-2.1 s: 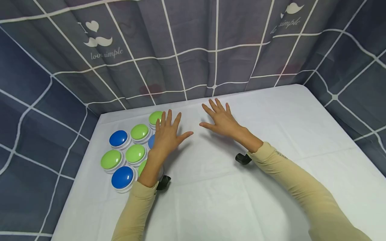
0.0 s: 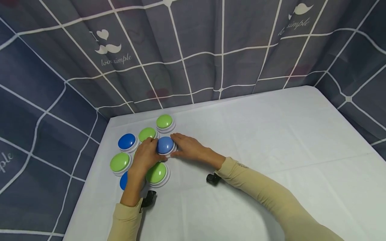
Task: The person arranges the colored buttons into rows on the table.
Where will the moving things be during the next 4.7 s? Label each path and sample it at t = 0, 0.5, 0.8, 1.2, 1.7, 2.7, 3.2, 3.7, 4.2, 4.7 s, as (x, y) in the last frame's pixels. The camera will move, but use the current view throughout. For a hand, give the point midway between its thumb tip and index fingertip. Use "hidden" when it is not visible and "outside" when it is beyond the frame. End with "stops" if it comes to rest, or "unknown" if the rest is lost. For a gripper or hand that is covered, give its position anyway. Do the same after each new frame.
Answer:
light blue button: (166, 146) (165, 146) (164, 146) (168, 142) (181, 131) (184, 130) (182, 131) stops
left hand: (160, 150) (160, 149) (160, 149) (164, 145) (177, 133) (180, 135) (178, 134) (176, 133) (158, 148) (146, 178)
right hand: (169, 146) (167, 147) (167, 147) (171, 143) (185, 131) (187, 130) (186, 131) (186, 130) (173, 135) (160, 162)

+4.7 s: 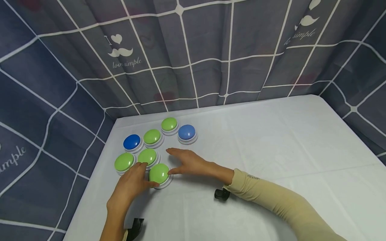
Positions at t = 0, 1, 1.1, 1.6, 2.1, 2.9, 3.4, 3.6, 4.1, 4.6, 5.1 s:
green button: (159, 175) (160, 174) (160, 174) (160, 175) (162, 174) (180, 153) (198, 139) (204, 134) (210, 129) stops
left hand: (150, 178) (154, 178) (154, 178) (154, 177) (155, 176) (174, 155) (193, 141) (199, 136) (207, 131) (205, 132) (205, 133)
right hand: (165, 163) (161, 176) (161, 177) (160, 178) (162, 175) (182, 154) (201, 140) (208, 135) (214, 129) stops

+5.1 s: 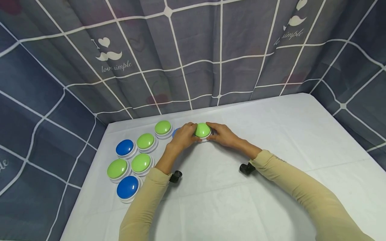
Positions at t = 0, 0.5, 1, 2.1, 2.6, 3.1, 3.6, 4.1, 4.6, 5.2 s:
dark blue button: (128, 188) (128, 188) (128, 188) (128, 188) (128, 188) (128, 188) (128, 188) (129, 192) (131, 197) (136, 190)
left hand: (199, 135) (197, 134) (195, 134) (136, 167) (117, 196) (122, 195) (122, 195) (122, 196) (122, 198) (127, 192)
right hand: (205, 131) (205, 131) (205, 130) (160, 158) (142, 181) (141, 184) (138, 188) (136, 192) (135, 192) (139, 185)

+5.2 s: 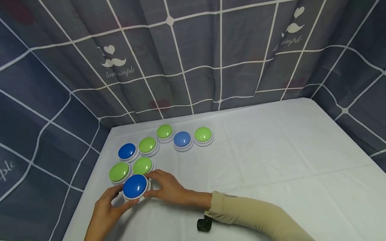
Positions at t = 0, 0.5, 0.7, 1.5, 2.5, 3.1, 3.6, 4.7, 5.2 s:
dark blue button: (135, 187) (150, 175) (161, 169) (187, 153) (215, 137) (224, 134) stops
left hand: (128, 194) (144, 182) (155, 175) (182, 159) (210, 141) (219, 137) stops
right hand: (140, 188) (155, 176) (166, 170) (194, 156) (221, 140) (230, 136) stops

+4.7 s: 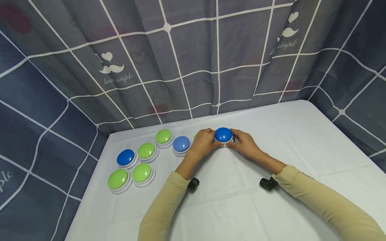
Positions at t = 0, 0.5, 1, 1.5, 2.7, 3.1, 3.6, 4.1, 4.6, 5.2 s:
green button: (142, 173) (142, 173) (142, 173) (142, 173) (142, 173) (142, 173) (142, 173) (142, 173) (143, 172) (154, 157)
left hand: (218, 139) (218, 139) (208, 139) (182, 144) (137, 174) (138, 175) (137, 180) (137, 181) (139, 180) (150, 161)
right hand: (229, 137) (228, 137) (221, 134) (201, 137) (151, 166) (150, 172) (145, 177) (144, 176) (145, 175) (158, 158)

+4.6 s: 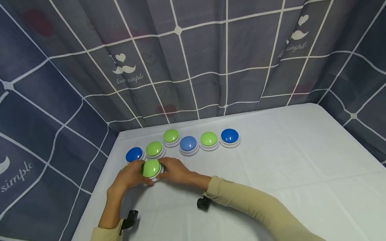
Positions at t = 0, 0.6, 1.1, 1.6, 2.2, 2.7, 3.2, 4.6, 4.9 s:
green button: (151, 169) (163, 155) (180, 145) (201, 136) (229, 131) (249, 130) (260, 132) (253, 136) (253, 135)
left hand: (147, 177) (159, 159) (176, 148) (197, 139) (226, 134) (247, 133) (257, 135) (248, 140) (247, 140)
right hand: (153, 172) (166, 156) (185, 146) (206, 137) (234, 133) (255, 132) (267, 134) (259, 138) (259, 137)

